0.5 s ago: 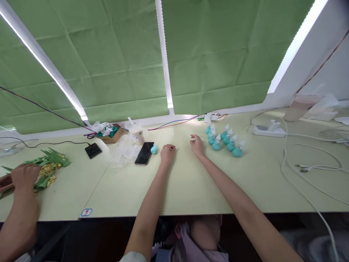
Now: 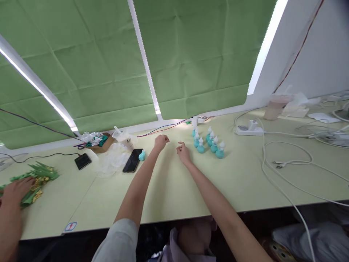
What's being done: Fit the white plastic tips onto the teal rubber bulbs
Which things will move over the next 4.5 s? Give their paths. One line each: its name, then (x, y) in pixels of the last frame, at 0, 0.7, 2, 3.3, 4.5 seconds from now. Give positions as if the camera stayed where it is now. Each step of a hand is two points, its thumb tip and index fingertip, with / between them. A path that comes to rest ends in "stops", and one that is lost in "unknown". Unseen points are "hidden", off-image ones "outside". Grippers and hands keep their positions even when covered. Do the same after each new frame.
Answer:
teal rubber bulb: (142, 156) (142, 156) (172, 150) stops
white plastic pointed tip: (169, 142) (176, 138) stops
white plastic collar cap: (144, 151) (144, 151) (176, 147) stops
left hand: (168, 141)/(168, 142) (175, 137)/(175, 137) (172, 152)/(174, 145) (172, 153)/(174, 148) (173, 154)/(176, 148)
right hand: (179, 150)/(178, 143) (179, 150)/(176, 144) (179, 147)/(176, 144) (183, 144)/(182, 145) (184, 144)/(182, 146)

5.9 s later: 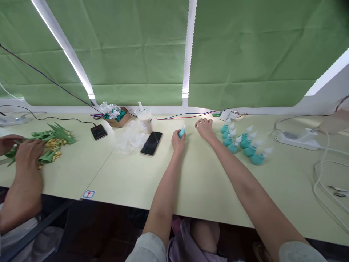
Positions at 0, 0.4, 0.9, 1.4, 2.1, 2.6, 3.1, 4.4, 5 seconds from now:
teal rubber bulb: (182, 133) (183, 133) (183, 134) (184, 133) (184, 133) (178, 133) (177, 133) (184, 125) (185, 125)
white plastic collar cap: (184, 128) (185, 129) (185, 129) (187, 128) (186, 128) (212, 105) (194, 126) (201, 128) (201, 128)
white plastic pointed tip: (239, 139) (239, 139) (239, 139) (239, 139) (239, 139) (239, 139) (239, 139) (239, 139) (227, 138)
left hand: (184, 134)/(182, 131) (185, 134)/(183, 131) (186, 135)/(184, 131) (187, 134)/(185, 130) (186, 133)/(187, 133) (180, 131)/(180, 133) (179, 131)/(178, 131) (183, 123)/(183, 122) (183, 132)/(179, 128)
right hand: (198, 126)/(196, 128) (197, 129)/(196, 131) (199, 128)/(198, 130) (194, 120)/(192, 119) (188, 129)/(186, 129) (210, 106)/(209, 106) (196, 128)/(192, 128) (199, 144)/(193, 144) (238, 130)/(241, 127)

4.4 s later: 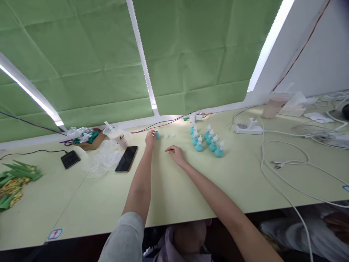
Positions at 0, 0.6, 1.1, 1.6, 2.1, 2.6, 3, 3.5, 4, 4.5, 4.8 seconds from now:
teal rubber bulb: (199, 147) (197, 148) (174, 149) (163, 151) (150, 149) (147, 154) stops
white plastic pointed tip: (200, 138) (189, 140) (179, 142) (169, 149) (172, 145) (172, 146) (169, 149) (169, 150) (166, 148) stops
left hand: (156, 134)/(156, 133) (153, 143)/(150, 140) (166, 150)/(159, 141) (168, 152)/(168, 148) (153, 147)/(151, 145) (168, 150)/(167, 142) (168, 151)/(169, 150) (171, 152)/(170, 151) (169, 152)/(167, 145) (167, 150)/(167, 149) (166, 149)/(166, 149)
right hand: (171, 151)/(165, 152) (195, 133)/(198, 129) (178, 141)/(179, 141) (167, 148)/(169, 146) (173, 145)/(174, 141) (172, 145)/(170, 145) (168, 150)/(168, 148) (169, 151)/(168, 152) (167, 151)/(166, 150) (167, 149)/(168, 150) (167, 148)/(168, 149)

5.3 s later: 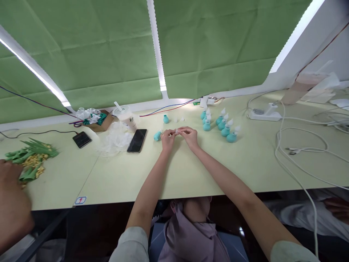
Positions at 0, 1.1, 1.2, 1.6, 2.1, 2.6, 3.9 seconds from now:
teal rubber bulb: (157, 136) (157, 136) (157, 136) (157, 136) (157, 136) (157, 136) (170, 130)
left hand: (176, 132)/(177, 132) (171, 131)/(174, 129) (173, 131)/(174, 129) (174, 131)/(174, 130) (174, 131)/(174, 131) (174, 131)/(174, 132) (173, 129)/(173, 125)
right hand: (178, 131)/(178, 131) (186, 127)/(185, 125) (188, 124)/(187, 123) (188, 122)/(187, 121) (187, 122)/(187, 120) (177, 135)/(171, 130) (176, 127)/(175, 122)

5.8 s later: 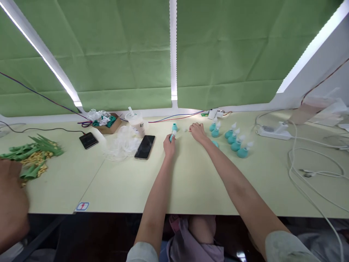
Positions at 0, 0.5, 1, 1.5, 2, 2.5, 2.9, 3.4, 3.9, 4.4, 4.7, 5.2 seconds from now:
teal rubber bulb: (172, 138) (173, 138) (179, 140) (179, 139) (170, 136) (171, 137) (172, 137) (170, 136) (174, 132) stops
teal rubber bulb: (215, 144) (215, 144) (215, 144) (215, 144) (215, 144) hidden hidden hidden (217, 145) (211, 138) (198, 150) (190, 152)
white plastic collar cap: (174, 132) (177, 134) (182, 136) (182, 136) (189, 130) (185, 132) stops
white plastic pointed tip: (218, 157) (218, 157) (218, 157) (218, 157) (218, 157) (218, 157) (218, 157) (217, 153) (216, 149) (215, 145) (202, 149) (196, 149)
left hand: (173, 136)/(174, 136) (175, 136)/(176, 136) (182, 138)/(182, 135) (182, 139)/(181, 137) (171, 136)/(170, 135) (173, 136)/(172, 136) (173, 137)/(172, 135) (172, 135)/(171, 133) (173, 130)/(172, 128) (176, 129)/(170, 123) (200, 152)/(200, 146) (192, 153)/(192, 150)
right hand: (191, 129)/(190, 131) (190, 129)/(190, 132) (180, 134)/(179, 135) (182, 136)/(179, 137) (189, 130)/(187, 129) (186, 133)/(183, 131) (191, 129)/(188, 123) (217, 150)/(210, 143) (217, 152)/(217, 145) (215, 146)/(213, 144) (201, 146)/(200, 145) (197, 149)/(196, 150)

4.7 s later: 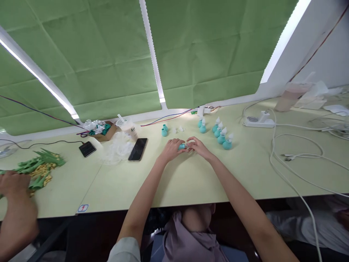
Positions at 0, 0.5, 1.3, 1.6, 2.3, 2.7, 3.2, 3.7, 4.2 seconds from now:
teal rubber bulb: (182, 147) (177, 150) (176, 150) (172, 147) (162, 141) (162, 142) (162, 142) (168, 146) (163, 143)
white plastic pointed tip: (189, 146) (183, 147) (183, 149) (179, 143) (168, 135) (168, 135) (169, 136) (176, 143) (185, 136)
left hand: (185, 150)/(185, 144) (180, 151)/(181, 148) (181, 152)/(182, 149) (176, 146)/(176, 142) (168, 140)/(167, 137) (168, 140)/(167, 138) (169, 141)/(168, 138) (175, 145)/(174, 144) (167, 141)/(166, 140)
right hand: (186, 144)/(186, 142) (184, 147)/(183, 148) (187, 145)/(187, 146) (193, 135)/(192, 138) (187, 141)/(186, 140) (180, 133)/(181, 134) (178, 133)/(178, 133) (177, 144)/(176, 142) (185, 136)/(185, 135)

